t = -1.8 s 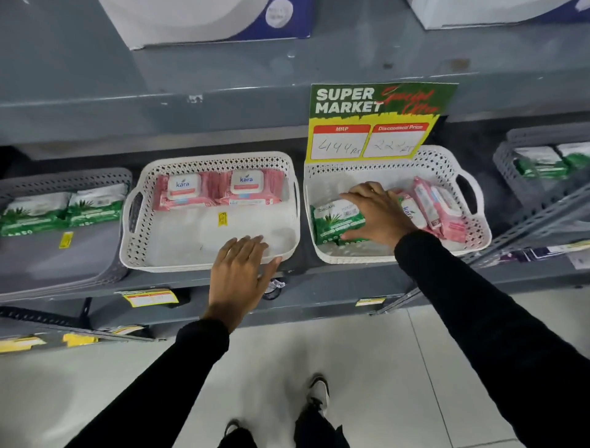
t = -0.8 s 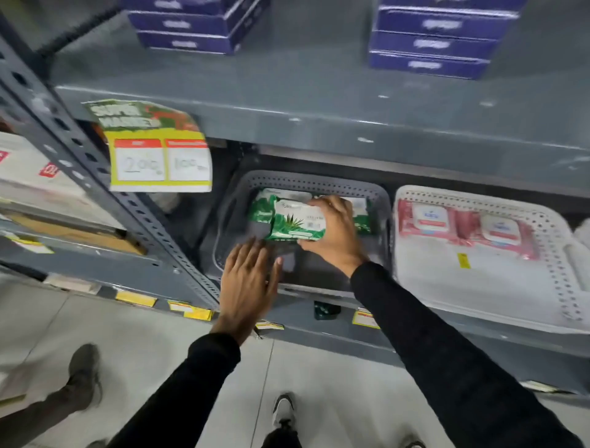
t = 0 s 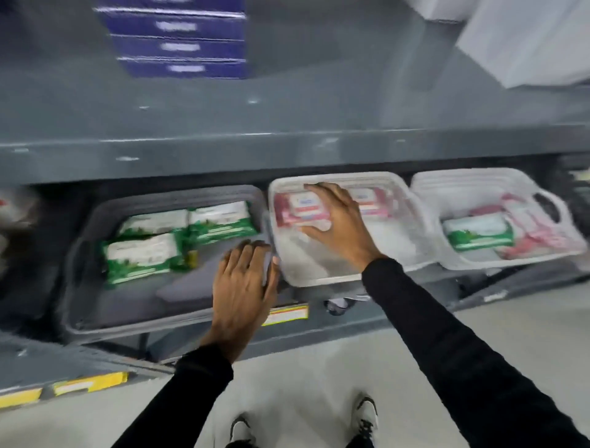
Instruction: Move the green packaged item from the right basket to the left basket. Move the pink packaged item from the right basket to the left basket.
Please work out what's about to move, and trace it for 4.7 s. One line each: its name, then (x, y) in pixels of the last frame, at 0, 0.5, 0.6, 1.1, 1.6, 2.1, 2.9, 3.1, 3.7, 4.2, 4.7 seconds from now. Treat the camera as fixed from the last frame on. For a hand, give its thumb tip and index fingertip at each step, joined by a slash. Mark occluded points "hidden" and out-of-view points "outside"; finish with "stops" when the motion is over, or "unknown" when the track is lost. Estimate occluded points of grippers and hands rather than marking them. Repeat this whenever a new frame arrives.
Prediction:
green and white wipes pack: (478, 232) (456, 236) (454, 236) (462, 211) (248, 214) (220, 245) stops
pink Kara wipes pack: (516, 236) (516, 236) (516, 236) (516, 236) hidden hidden (499, 227) (494, 225) (455, 187) (306, 230) (308, 231)
left hand: (269, 259)/(266, 252) (431, 265)/(418, 256) (436, 267)/(425, 260) (411, 267)/(405, 269) (217, 278)/(206, 260) (184, 287)/(175, 272) (444, 258)/(423, 256) (442, 257)/(423, 255) (389, 251)/(372, 240) (322, 276)/(309, 267) (386, 266)/(379, 263)
right hand: (302, 228)/(308, 189) (478, 255)/(480, 208) (480, 255)/(479, 211) (479, 229)/(492, 199) (256, 241)/(260, 204) (223, 267)/(219, 225) (493, 241)/(517, 217) (492, 242)/(515, 227) (449, 214)/(465, 181) (315, 257)/(306, 217) (439, 209)/(454, 190)

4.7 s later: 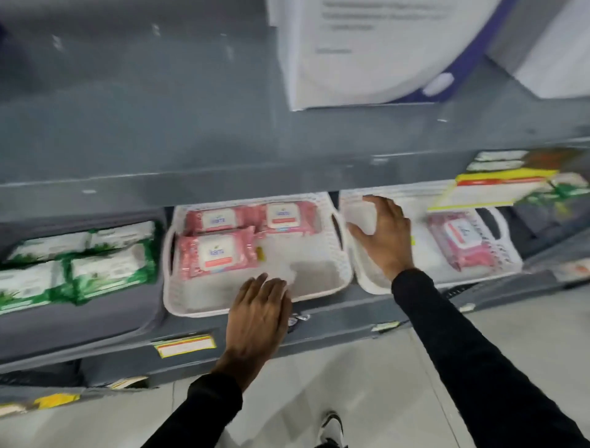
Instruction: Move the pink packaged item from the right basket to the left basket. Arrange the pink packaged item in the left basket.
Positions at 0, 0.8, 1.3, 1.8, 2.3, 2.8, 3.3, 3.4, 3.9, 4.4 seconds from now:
pink Kara wipes pack: (462, 238) (385, 215) (371, 211) (389, 212) (292, 227) (289, 244) stops
left hand: (286, 294)/(285, 290) (322, 295)/(314, 301) (299, 296)/(292, 307) (298, 295)/(295, 305) (294, 295)/(289, 299) (278, 297)/(275, 304) (244, 271)/(230, 240) (237, 275)/(228, 232) (241, 277)/(229, 242) (239, 238)/(232, 218)
right hand: (357, 227)/(376, 206) (406, 228)/(409, 204) (354, 233)/(366, 226) (390, 202)/(393, 200) (318, 215)/(297, 216) (307, 228)/(302, 223) (284, 274)/(283, 228) (289, 275)/(285, 230) (280, 266)/(284, 230) (272, 230)/(280, 213)

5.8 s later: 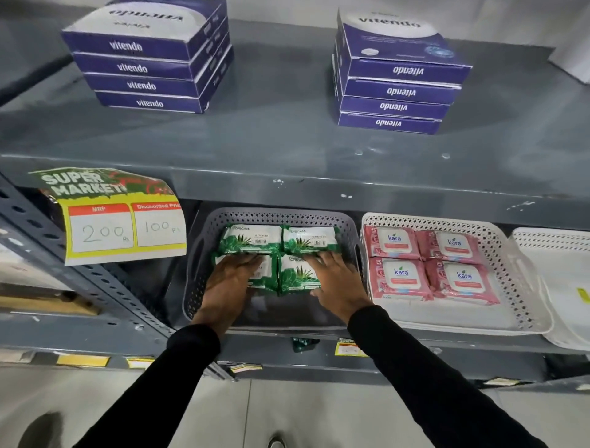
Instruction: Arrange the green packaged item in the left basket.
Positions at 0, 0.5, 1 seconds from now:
left hand: (253, 293)/(261, 254) (263, 246)/(260, 229) (265, 252)/(262, 231)
right hand: (313, 291)/(307, 253) (290, 248)/(299, 228) (292, 252)/(300, 233)

